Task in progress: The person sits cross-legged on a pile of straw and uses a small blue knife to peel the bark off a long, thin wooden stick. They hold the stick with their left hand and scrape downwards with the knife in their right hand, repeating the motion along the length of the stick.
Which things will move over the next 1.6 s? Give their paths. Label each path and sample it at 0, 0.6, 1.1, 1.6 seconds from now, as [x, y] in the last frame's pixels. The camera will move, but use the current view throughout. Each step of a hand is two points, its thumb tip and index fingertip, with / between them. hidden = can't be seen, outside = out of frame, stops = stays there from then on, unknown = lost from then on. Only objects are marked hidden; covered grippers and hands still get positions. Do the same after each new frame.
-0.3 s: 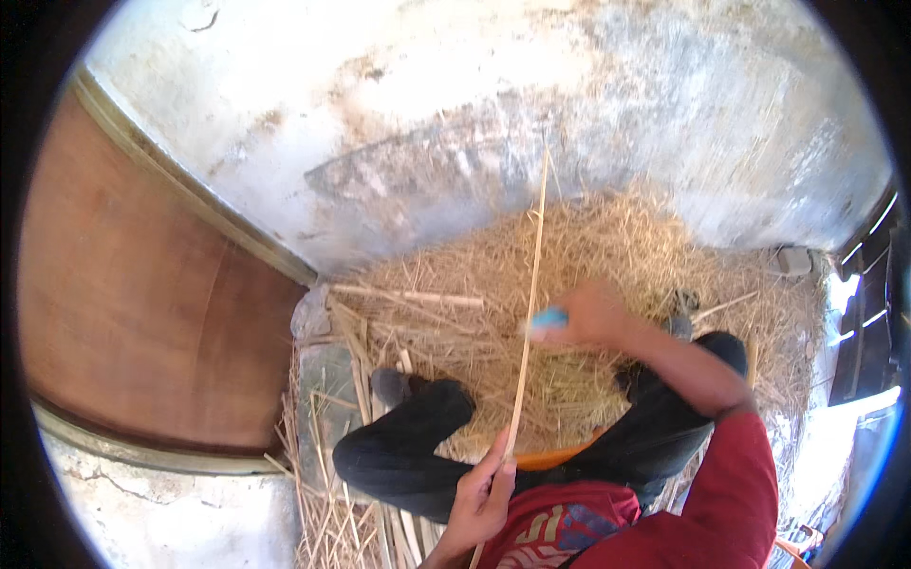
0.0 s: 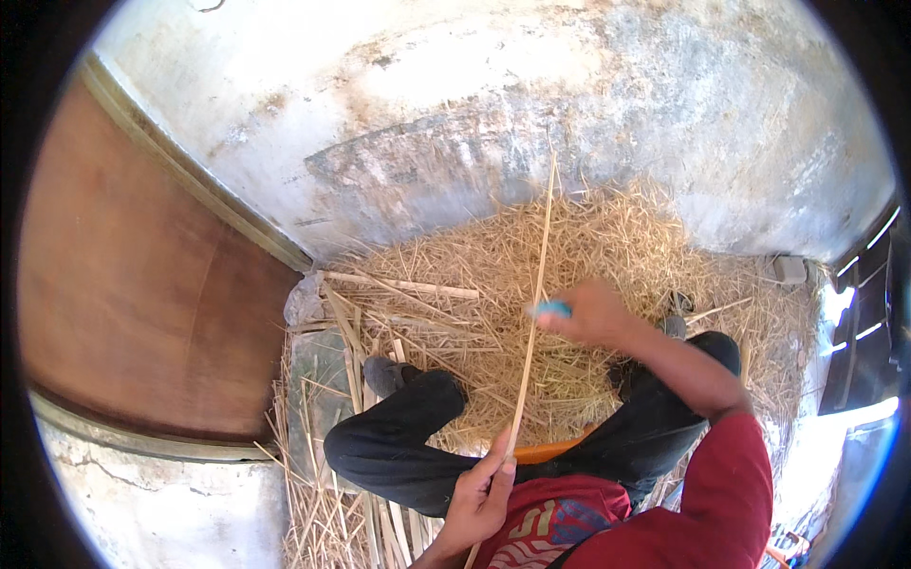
long thin wooden stick: [528, 361] [572, 379] [511, 352] [519, 336]
small blue knife: [551, 309] [634, 197] [604, 230] [539, 313]
left hand: [514, 472]/[508, 435] [530, 490]/[531, 457] [493, 436]/[495, 405] [495, 420]/[508, 384]
right hand: [543, 299]/[573, 298] [614, 191]/[642, 217] [582, 232]/[615, 253] [530, 332]/[560, 311]

